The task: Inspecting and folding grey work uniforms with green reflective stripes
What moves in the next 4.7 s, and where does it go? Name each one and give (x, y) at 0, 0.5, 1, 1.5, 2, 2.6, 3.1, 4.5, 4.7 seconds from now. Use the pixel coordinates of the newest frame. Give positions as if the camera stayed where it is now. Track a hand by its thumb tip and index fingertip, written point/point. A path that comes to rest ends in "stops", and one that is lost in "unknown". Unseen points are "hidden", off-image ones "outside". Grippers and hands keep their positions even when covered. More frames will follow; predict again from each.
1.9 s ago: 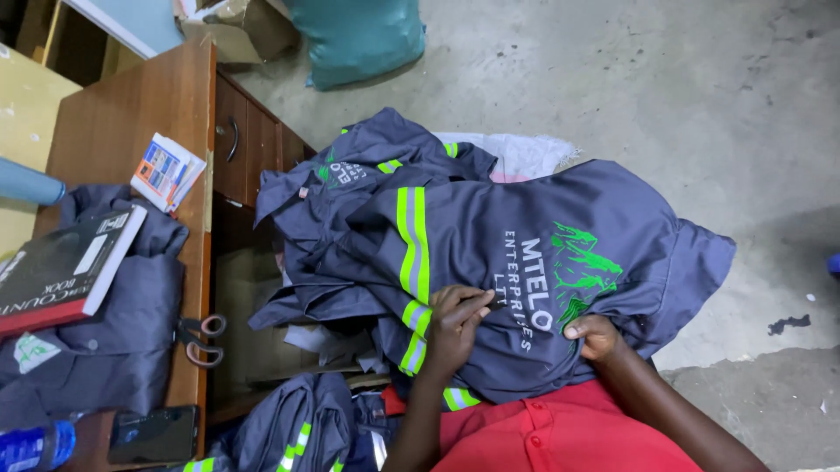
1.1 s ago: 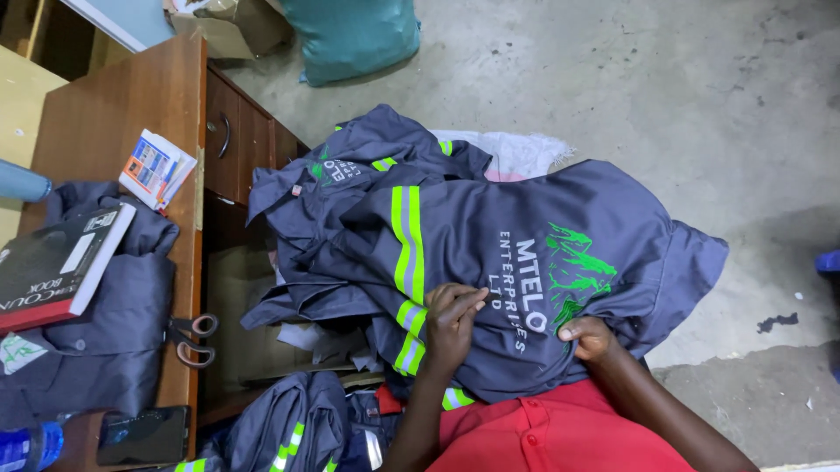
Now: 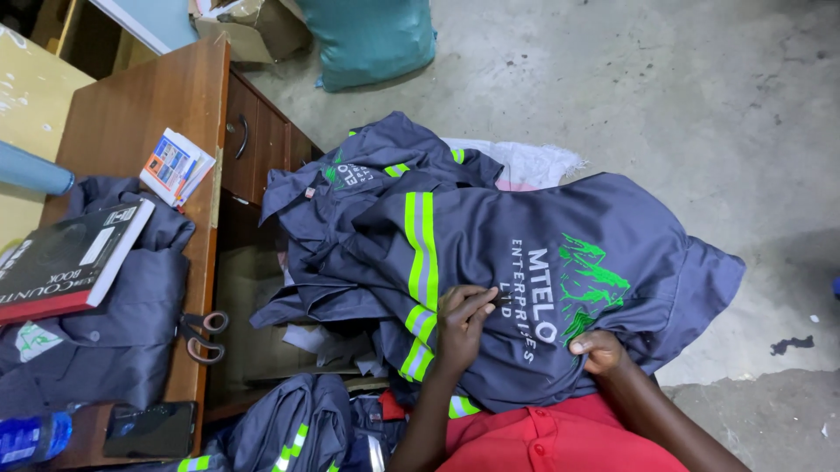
left hand: (491, 303)/(497, 287) (493, 303)/(499, 287) (483, 297)/(487, 282) (485, 298)/(490, 286) (496, 313)/(503, 297) (503, 315)/(512, 299) (497, 312)/(502, 297) (501, 306)/(506, 288) (503, 306)/(509, 288)
right hand: (575, 349)/(548, 324) (573, 351)/(547, 323) (572, 351)/(548, 327) (571, 353)/(546, 328) (571, 351)/(549, 330) (571, 352)/(549, 334) (567, 353)/(551, 339) stops

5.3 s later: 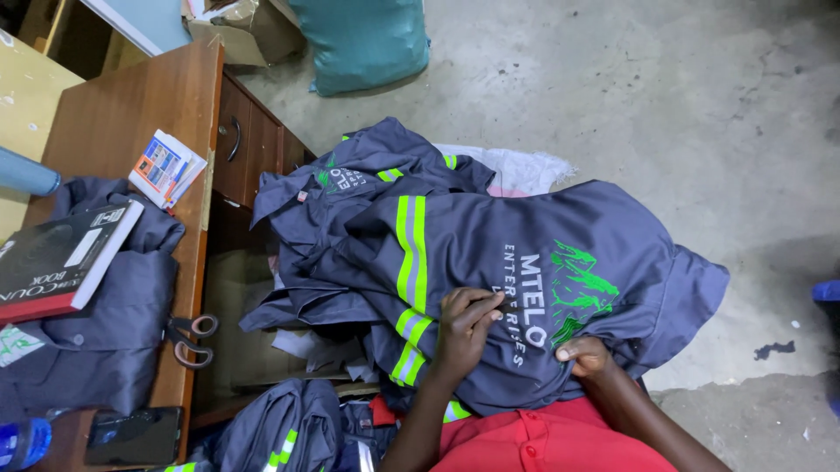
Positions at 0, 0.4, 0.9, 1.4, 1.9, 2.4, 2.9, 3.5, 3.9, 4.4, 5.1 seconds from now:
grey work uniform with green reflective stripes: (521, 287) (521, 287) (517, 288) (518, 287) (516, 289) (517, 290) (522, 283) (509, 286) (501, 279) (496, 284) (512, 287)
small dark thread snips: (505, 305) (504, 305) (495, 298) (498, 292) (503, 293) (502, 291) (506, 312) (528, 328) (543, 328) (548, 336) (516, 318)
left hand: (497, 310)/(502, 292) (497, 310)/(502, 292) (487, 305)/(494, 290) (491, 298)/(496, 283) (494, 298)/(500, 282) (494, 292)/(499, 280) (496, 318)/(502, 299) (522, 331)/(532, 315) (534, 336)/(545, 320) (538, 344)/(548, 329) (507, 320)/(519, 307)
right hand: (562, 362)/(540, 341) (561, 362)/(540, 342) (560, 362)/(540, 348) (561, 363)/(541, 350) (560, 361)/(544, 370) (559, 361)/(542, 369) (586, 376)/(590, 347) (549, 238)/(575, 245) (552, 232)/(558, 251) (545, 258)/(538, 263) (560, 282)/(542, 264)

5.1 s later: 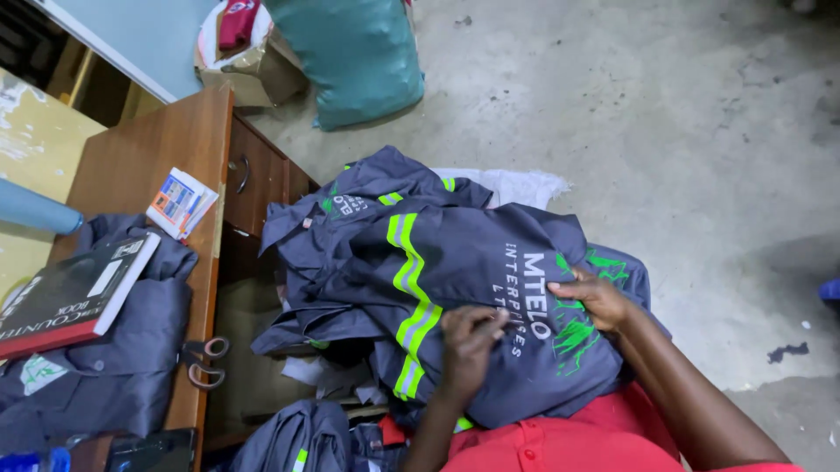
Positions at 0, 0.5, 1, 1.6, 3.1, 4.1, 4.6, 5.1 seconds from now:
small dark thread snips: (508, 324) (506, 299) (505, 295) (509, 291) (506, 281) stops
left hand: (500, 327)/(509, 313) (502, 305)/(505, 291) (502, 299)/(502, 281) (505, 295)/(507, 280) (504, 286)/(505, 270) (505, 282)/(508, 269) stops
right hand: (549, 288)/(533, 273) (555, 296)/(538, 280) (559, 300)/(547, 279) (559, 301)/(544, 284) stops

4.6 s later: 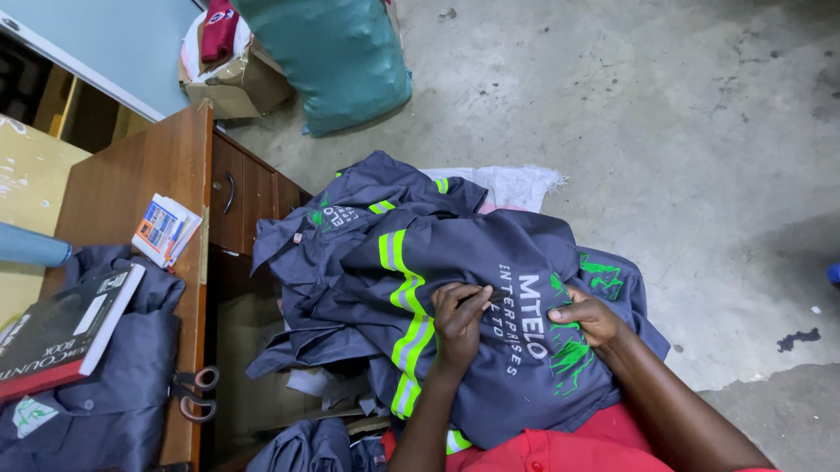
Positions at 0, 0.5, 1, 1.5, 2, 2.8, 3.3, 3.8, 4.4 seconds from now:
grey work uniform with green reflective stripes: (500, 305) (501, 307) (500, 308) (500, 310) (500, 310) (491, 314) (484, 308) (492, 307) (486, 316)
small dark thread snips: (492, 298) (494, 299) (491, 297) (498, 294) (495, 289) (479, 290) (458, 298) (447, 302) (475, 320)
left hand: (489, 301)/(491, 289) (491, 300)/(493, 289) (488, 301)/(488, 282) (496, 300)/(496, 282) (493, 294)/(494, 280) (474, 297)/(480, 280) (452, 306)/(455, 286) (446, 311)/(451, 291) (464, 322)/(475, 304)
right hand: (548, 320)/(532, 303) (547, 319)/(532, 305) (545, 326)/(537, 306) (542, 329)/(532, 313) (542, 329)/(530, 314) (548, 305)/(517, 305) (519, 296)/(514, 296) (531, 285)/(539, 277) (518, 330)/(553, 336)

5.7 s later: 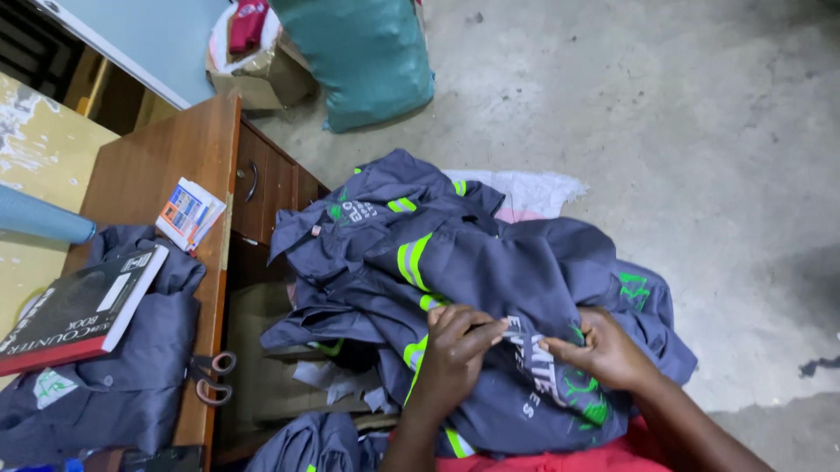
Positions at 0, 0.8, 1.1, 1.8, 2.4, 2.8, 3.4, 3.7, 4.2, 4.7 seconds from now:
small dark thread snips: (505, 332) (503, 330) (502, 331) (506, 332) (504, 329) (507, 327) (533, 344) (532, 343) (535, 343) (546, 340)
left hand: (496, 336)/(506, 326) (485, 333)/(497, 317) (485, 334)/(498, 319) (497, 336)/(504, 318) (498, 331)/(503, 317) (497, 328)/(505, 315) (526, 347)/(531, 327) (523, 348)/(531, 328) (525, 344)/(529, 325) (534, 343)/(539, 322)
right hand: (537, 344)/(572, 353) (537, 342)/(576, 351) (536, 343)/(573, 350) (540, 345)/(587, 350) (540, 346)/(583, 353) (541, 341)/(575, 350) (569, 300)/(553, 303) (567, 292)/(552, 306) (566, 290)/(547, 301) (568, 289)/(548, 298)

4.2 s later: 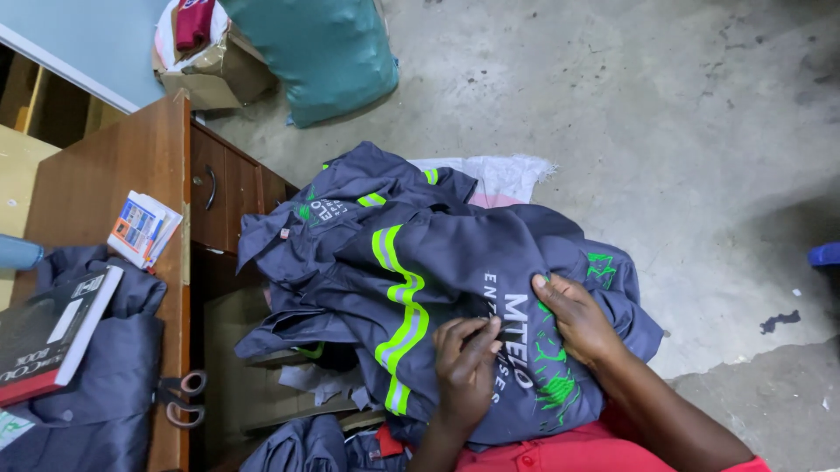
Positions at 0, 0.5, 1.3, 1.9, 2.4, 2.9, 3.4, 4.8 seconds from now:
small dark thread snips: (505, 336) (516, 331) (498, 322) (505, 334) (513, 333) (511, 330) (512, 328) (526, 326)
left hand: (496, 337)/(498, 318) (505, 335)/(507, 315) (488, 327)/(490, 309) (495, 339)/(506, 320) (500, 337)/(511, 320) (502, 329)/(508, 320) (501, 330)/(507, 314) (507, 327)/(525, 321)
right hand: (534, 278)/(516, 289) (535, 277)/(517, 286) (532, 328)/(519, 293) (541, 309)/(537, 324) (545, 301)/(536, 320) (542, 303)/(530, 321) (555, 295)/(534, 305) (542, 294)/(532, 320)

